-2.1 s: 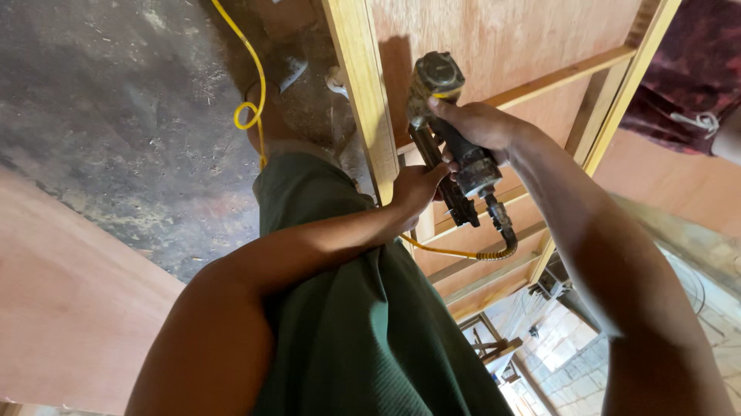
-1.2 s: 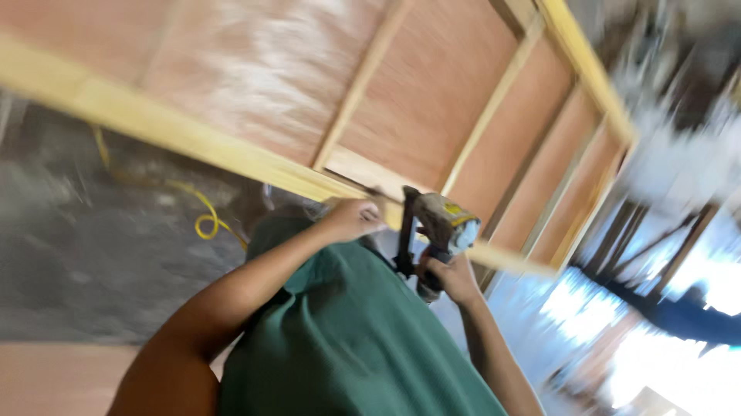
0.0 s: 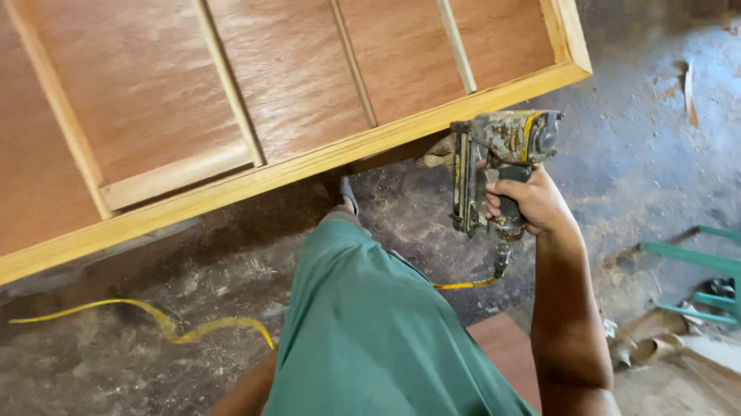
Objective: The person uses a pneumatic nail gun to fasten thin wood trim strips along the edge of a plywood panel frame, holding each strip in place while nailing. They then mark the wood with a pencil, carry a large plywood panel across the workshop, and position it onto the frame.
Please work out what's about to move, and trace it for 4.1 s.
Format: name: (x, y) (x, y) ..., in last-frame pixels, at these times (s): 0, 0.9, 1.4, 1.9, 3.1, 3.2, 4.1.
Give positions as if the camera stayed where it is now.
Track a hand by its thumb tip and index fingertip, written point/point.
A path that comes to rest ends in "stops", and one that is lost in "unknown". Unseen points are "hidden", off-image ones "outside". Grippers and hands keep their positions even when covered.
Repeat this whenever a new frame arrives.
pneumatic nail gun: (502, 164) (436, 137) (414, 111) stops
yellow air hose: (179, 335) (227, 228) stops
left hand: (304, 344)/(301, 346) (382, 100)/(366, 101) (379, 107)/(368, 109) (381, 108)/(369, 108) (379, 110)/(364, 111) stops
right hand: (486, 188)/(479, 170) (435, 152)/(444, 155) (412, 123)/(420, 126) (412, 126)/(419, 129) (415, 126)/(414, 130) (414, 126)/(412, 131) (414, 127)/(422, 131)

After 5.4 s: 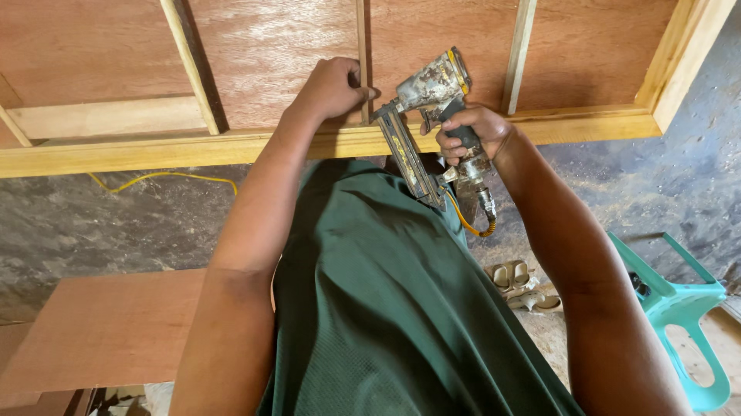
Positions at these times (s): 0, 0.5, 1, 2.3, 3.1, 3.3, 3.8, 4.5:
pneumatic nail gun: (433, 121) (437, 118) (445, 112) (403, 71) (470, 106) (458, 112) (446, 120) (443, 113)
left hand: (380, 94)/(360, 94) (381, 79)/(364, 85) (364, 72)/(360, 88) (462, 99)/(480, 84) (466, 161)/(461, 166) (447, 165)/(446, 171) (439, 166)/(439, 173) (453, 168)/(459, 168)
right hand: (441, 124)/(417, 132) (449, 121)/(423, 127) (449, 128)/(433, 126) (341, 89)/(382, 94) (479, 96)/(471, 115) (474, 106)/(458, 122) (464, 107)/(445, 122) (431, 126)/(431, 127)

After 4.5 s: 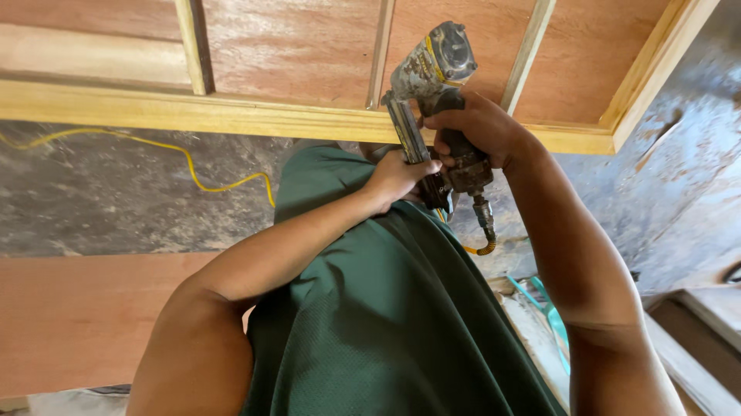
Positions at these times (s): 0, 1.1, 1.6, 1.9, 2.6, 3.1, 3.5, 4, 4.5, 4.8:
pneumatic nail gun: (438, 110) (440, 113) (431, 105) (430, 104) (481, 163) (479, 185) (475, 185) (475, 184) (430, 137) (436, 124)
left hand: (437, 165)/(440, 165) (438, 166)/(441, 167) (435, 158)/(441, 151) (439, 157)/(444, 155) (365, 105)/(360, 104) (374, 93)/(360, 94) (380, 81)/(368, 82) (383, 83)/(365, 82) (395, 166)/(388, 172) (404, 159)/(396, 170)
right hand: (431, 121)/(428, 122) (431, 121)/(425, 127) (414, 120)/(420, 129) (411, 119)/(419, 129) (474, 168)/(464, 166) (468, 189)/(457, 183) (465, 188)/(454, 184) (463, 189)/(453, 185) (420, 147)/(420, 152) (426, 131)/(425, 136)

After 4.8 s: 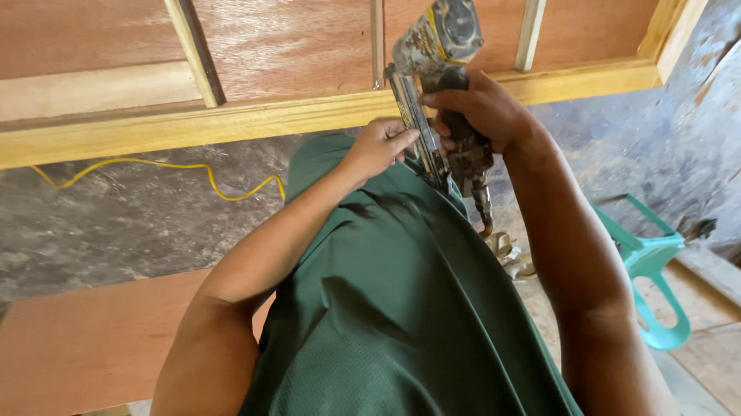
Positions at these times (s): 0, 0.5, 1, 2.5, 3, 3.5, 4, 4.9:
pneumatic nail gun: (442, 90) (451, 105) (488, 159) (476, 150) (480, 142) (490, 144) (491, 135) (483, 131)
left hand: (416, 134)/(410, 147) (417, 140)/(406, 150) (382, 85)/(383, 83) (343, 50)/(348, 41) (325, 141)/(328, 133) (372, 89)/(366, 85) (344, 59)/(348, 68) (372, 88)/(368, 84)
right hand: (430, 98)/(431, 104) (440, 114)/(436, 119) (476, 164)/(466, 161) (459, 158)/(451, 154) (464, 152)/(456, 149) (472, 154)/(465, 149) (475, 145)/(465, 143) (466, 143)/(459, 139)

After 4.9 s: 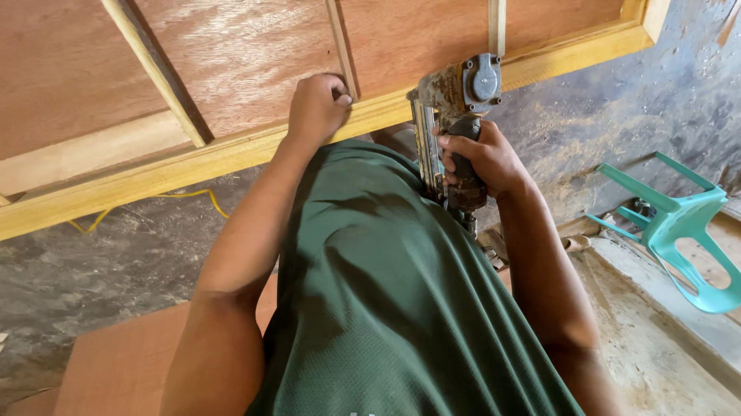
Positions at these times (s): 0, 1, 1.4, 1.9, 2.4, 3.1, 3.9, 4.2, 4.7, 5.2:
pneumatic nail gun: (457, 125) (476, 137) (509, 166) (556, 119) (555, 101) (546, 62) (552, 47) (548, 48) (570, 47) (543, 50)
left hand: (348, 99)/(344, 96) (355, 67)/(341, 71) (364, 81)/(339, 77) (509, 3)/outside (493, 0)/outside (495, 10)/(467, 8) (490, 13)/(468, 19) (490, 11)/(469, 15) (460, 22)/(451, 37) (512, 104)/(499, 125)
right hand: (443, 140)/(436, 137) (461, 149)/(456, 150) (498, 177)/(488, 167) (545, 139)/(539, 128) (547, 119)/(539, 108) (548, 49)/(530, 78) (556, 27)/(539, 64) (551, 29)/(536, 65) (576, 33)/(557, 60) (569, 31)/(559, 64)

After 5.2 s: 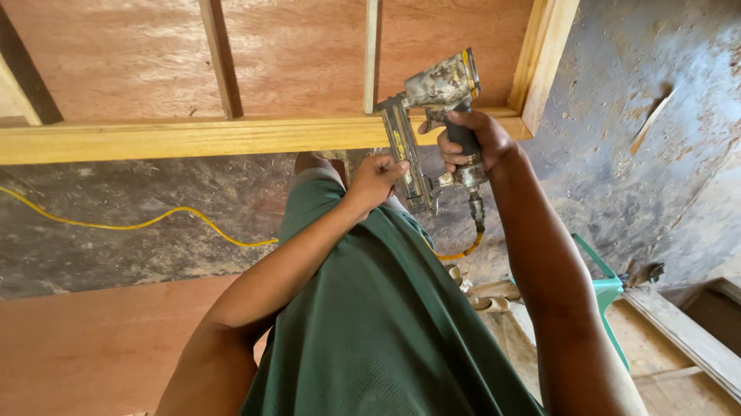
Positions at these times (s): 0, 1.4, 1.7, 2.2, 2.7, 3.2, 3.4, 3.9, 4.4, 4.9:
pneumatic nail gun: (435, 121) (396, 91) (393, 91) (350, 192) (262, 227) (162, 248) (33, 263) outside outside hidden
yellow air hose: (156, 220) (156, 220) (156, 220) (156, 220) outside (31, 302) outside outside outside outside
left hand: (407, 164)/(392, 182) (433, 130)/(446, 136) (429, 124)/(447, 131) (306, 179)/(302, 179) (103, 320)/(109, 310) (79, 334)/(97, 324) (20, 315)/(30, 309) outside outside unknown
right hand: (455, 111)/(447, 138) (331, 91)/(386, 117) (332, 89)/(376, 118) (347, 208)/(347, 206) (258, 238)/(267, 239) (157, 263)/(171, 250) (11, 276)/(22, 261) outside outside outside

